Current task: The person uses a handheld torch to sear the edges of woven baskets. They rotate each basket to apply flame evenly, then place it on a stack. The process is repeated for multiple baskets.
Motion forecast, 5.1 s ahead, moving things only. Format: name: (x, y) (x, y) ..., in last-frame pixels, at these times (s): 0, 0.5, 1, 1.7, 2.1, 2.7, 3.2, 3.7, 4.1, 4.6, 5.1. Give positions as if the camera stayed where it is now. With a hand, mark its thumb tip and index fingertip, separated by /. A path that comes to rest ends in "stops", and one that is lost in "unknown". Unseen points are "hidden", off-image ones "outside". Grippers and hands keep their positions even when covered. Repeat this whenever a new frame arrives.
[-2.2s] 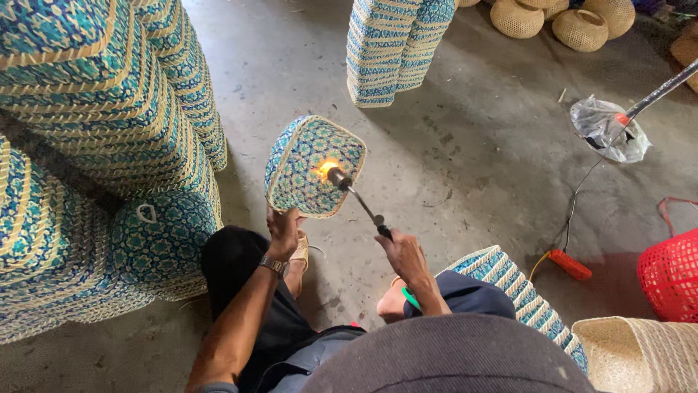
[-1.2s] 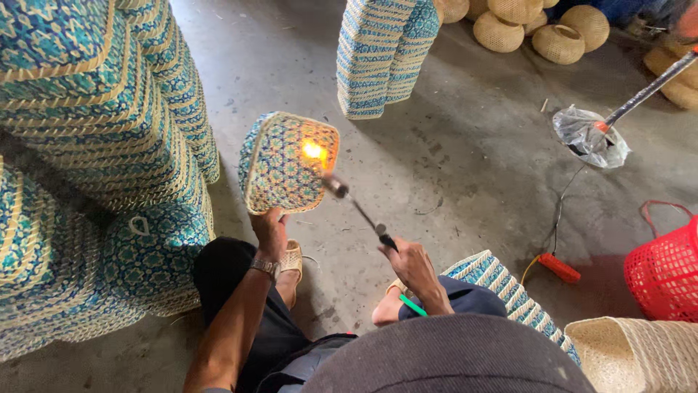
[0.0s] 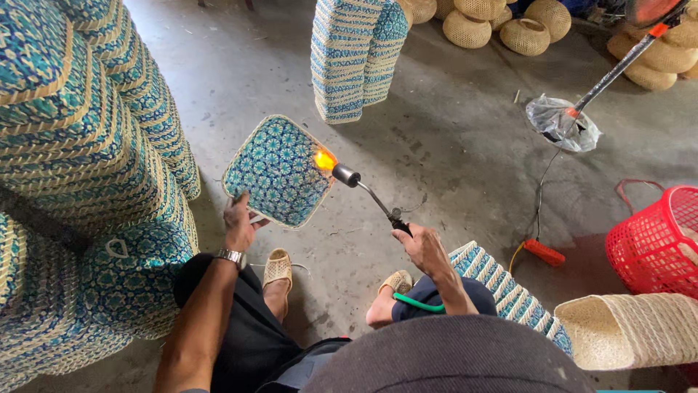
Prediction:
handheld gas torch: (374, 196) (374, 204) (371, 197) (354, 235) (400, 174) (385, 178) (396, 187) (371, 211) (377, 210) (383, 204) (387, 206)
blue patterned woven basket with loop: (279, 171) (288, 183) (319, 201) (321, 197) (329, 224) (343, 244) (290, 219) (274, 212) (271, 213) (262, 196) (257, 169)
left hand: (245, 191)/(248, 190) (249, 184)/(251, 188) (278, 194)/(282, 199) (282, 200)/(288, 204) (280, 204)/(284, 206) (329, 259)/(321, 228) (274, 215)/(275, 214) (249, 196)/(247, 194) (231, 193)/(233, 195) (199, 185)/(214, 179) (204, 179)/(220, 172)
right hand: (396, 232)/(403, 235) (396, 233)/(403, 244) (387, 227)/(396, 227) (378, 251)/(386, 252) (396, 216)/(413, 219) (386, 217)/(394, 224) (409, 219)/(415, 237) (399, 239)/(403, 251) (411, 239)/(418, 254) (419, 235)/(421, 250) (416, 241)/(418, 254)

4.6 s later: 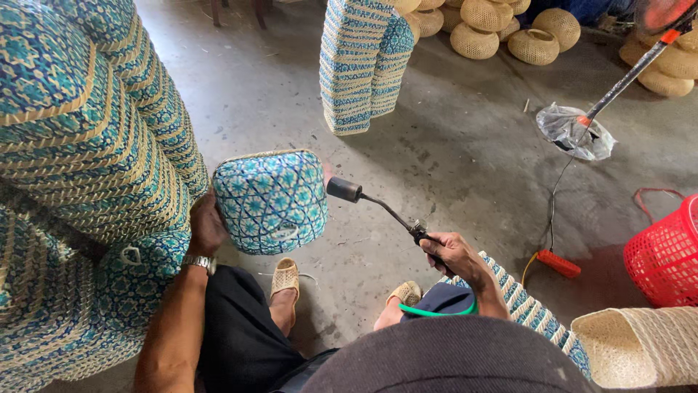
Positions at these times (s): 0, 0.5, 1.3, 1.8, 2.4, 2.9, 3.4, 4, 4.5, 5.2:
handheld gas torch: (388, 210) (392, 212) (383, 216) (383, 211) (374, 208) (380, 209) (360, 221) (373, 229) (395, 198) (406, 178)
blue patterned woven basket with loop: (270, 202) (266, 176) (269, 180) (274, 190) (282, 208) (291, 209) (300, 209) (277, 193) (287, 193) (168, 211)
left hand: (211, 191)/(225, 185) (216, 186)/(231, 179) (216, 186)/(230, 183) (224, 177)/(228, 195) (261, 190)/(259, 197) (261, 201)/(269, 206) (274, 207)/(280, 201) (243, 206)/(249, 199) (244, 186)/(252, 182) (108, 258)/(116, 244)
right hand: (423, 240)/(426, 255) (421, 246)/(423, 259) (416, 250)/(421, 264) (416, 241)/(422, 257) (406, 232)/(413, 246) (409, 234)/(412, 245) (396, 241)/(401, 251) (403, 251)/(409, 263) (423, 224)/(426, 238) (430, 213)/(431, 226)

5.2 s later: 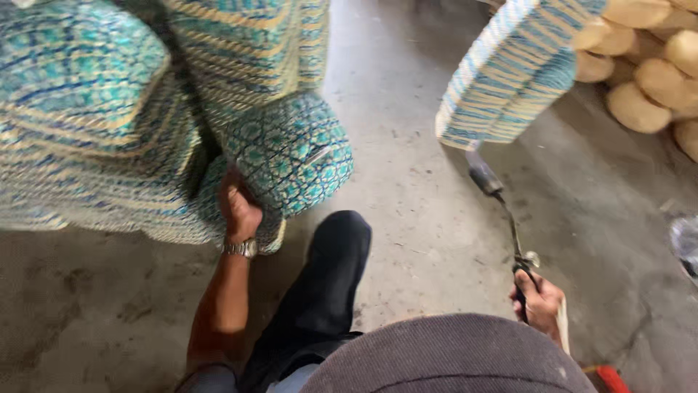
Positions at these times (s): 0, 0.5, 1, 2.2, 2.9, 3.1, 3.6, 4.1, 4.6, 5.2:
handheld gas torch: (511, 226) (485, 225) (478, 230) (485, 227) (566, 222) (572, 227) (579, 241) (565, 235) (526, 248) (488, 244)
blue patterned woven basket with loop: (289, 153) (231, 183) (238, 192) (244, 180) hidden hidden hidden hidden (220, 188) (220, 188)
nested stack of blue woven baskets: outside outside outside outside outside outside outside (548, 280) (462, 259) (457, 254)
blue patterned woven basket with loop: hidden hidden hidden hidden (554, 341) (554, 341) (533, 335) (472, 252) (401, 258) (402, 241)
left hand: (233, 169)/(241, 161) (206, 210)/(213, 202) (212, 214)/(212, 219) (277, 192)/(241, 158) (445, 257)/(448, 248) (476, 291)/(472, 280) (501, 338)/(491, 333) (439, 251)/(434, 254) (392, 254)/(385, 261) (392, 252)/(389, 253)
right hand: (521, 272)/(514, 284) (500, 275)/(494, 284) (494, 279)/(488, 288) (493, 270)/(488, 280) (536, 253)/(530, 263) (546, 263)/(542, 273) (556, 279)/(557, 289) (548, 273)/(547, 281) (503, 274)/(504, 285) (473, 279)/(477, 292)

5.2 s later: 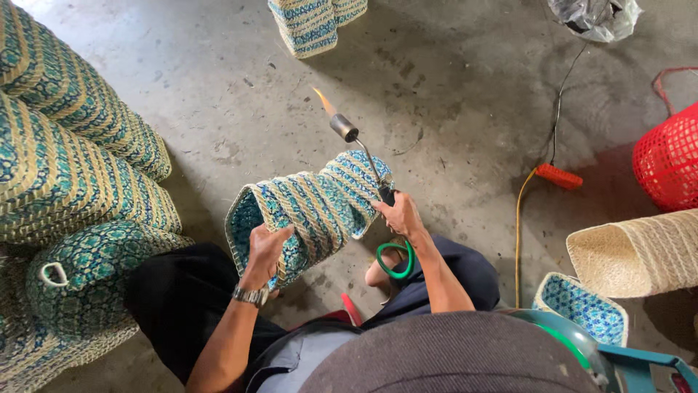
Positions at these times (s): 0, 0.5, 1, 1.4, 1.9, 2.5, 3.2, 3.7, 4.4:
handheld gas torch: (370, 160) (348, 166) (373, 191) (325, 159) (355, 183) (311, 149) (365, 171) (373, 175) (342, 191)
nested stack of blue woven baskets: (309, 218) (305, 238) (304, 251) (302, 246) (306, 249) (302, 243) (311, 246) stops
blue patterned woven basket with loop: (258, 235) (256, 266) (236, 288) (241, 265) (237, 280) (216, 263) (194, 221) (180, 207) (183, 224)
blue patterned woven basket with loop: hidden hidden (257, 293) (264, 286) (274, 289) (248, 319) (75, 354) stops
blue patterned woven basket with loop: hidden hidden hidden hidden hidden hidden (346, 179) (319, 150) (319, 150)
left hand: (290, 226)/(289, 227) (299, 250)/(303, 238) (268, 272)/(274, 260) (304, 239)/(302, 231) (288, 268)/(293, 257) (292, 230)/(292, 222) (211, 224)/(197, 216) (154, 196)/(168, 210) (143, 186)/(153, 207)
right hand: (374, 202)/(385, 208) (333, 215)/(363, 206) (364, 224)/(382, 224) (322, 224)/(351, 212) (349, 221)/(364, 224) (307, 215)/(335, 207) (362, 208)/(374, 215) (381, 216)/(384, 226) (384, 232)/(388, 242)

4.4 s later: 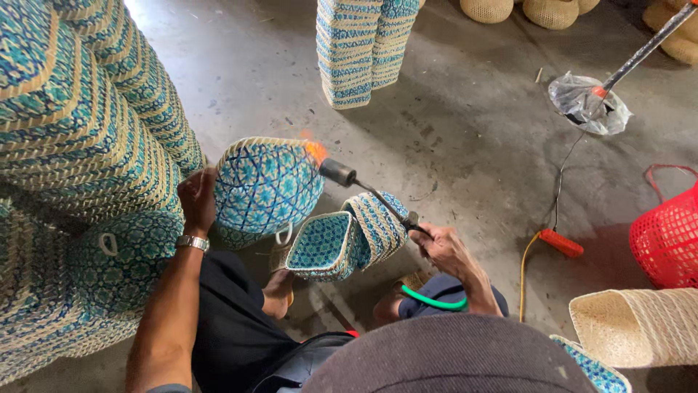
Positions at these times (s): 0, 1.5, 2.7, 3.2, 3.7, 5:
handheld gas torch: (377, 196) (395, 192) (379, 196) (394, 193) (385, 185) (367, 189)
blue patterned woven basket with loop: (268, 186) (253, 177) (261, 151) (262, 159) (270, 184) (288, 179)
left hand: (210, 169)/(209, 191) (212, 180)/(212, 166) (216, 185)/(238, 166) (199, 162)/(215, 177) (230, 163)/(221, 178) (269, 194)/(273, 191)
right hand: (411, 236)/(414, 246) (437, 224)/(441, 242) (412, 234)/(418, 248) (428, 228)/(435, 247) (424, 216)/(430, 235) (403, 217)/(413, 234)

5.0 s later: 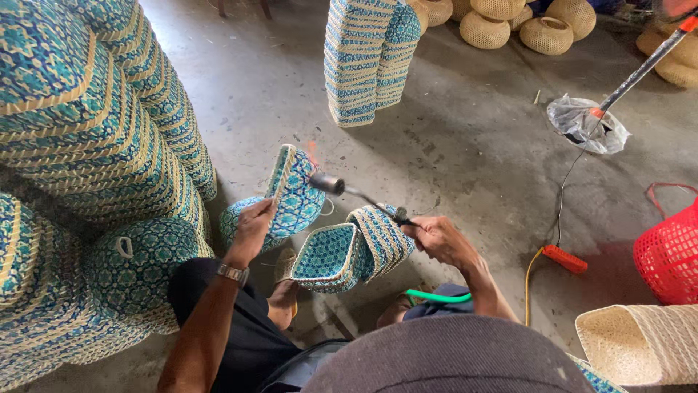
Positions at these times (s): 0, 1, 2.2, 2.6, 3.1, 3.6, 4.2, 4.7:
handheld gas torch: (370, 200) (368, 210) (394, 211) (393, 197) (390, 196) (397, 183) (360, 160) (366, 181)
blue patterned woven basket with loop: (293, 191) (282, 182) (277, 171) (291, 178) (272, 141) (289, 157) (315, 185) (323, 182)
left hand: (274, 205)/(278, 202) (271, 199)/(271, 197) (227, 185)/(236, 180) (260, 185)/(263, 178) (277, 199)/(285, 189) (280, 221)/(290, 206) (302, 239)/(302, 235) (315, 239)/(323, 228)
right hand: (405, 227)/(415, 244) (403, 241)/(406, 251) (428, 235)/(432, 252) (430, 226)/(433, 245) (419, 228)/(427, 240) (425, 212)/(433, 225) (394, 186)/(402, 192) (389, 214)/(390, 212)

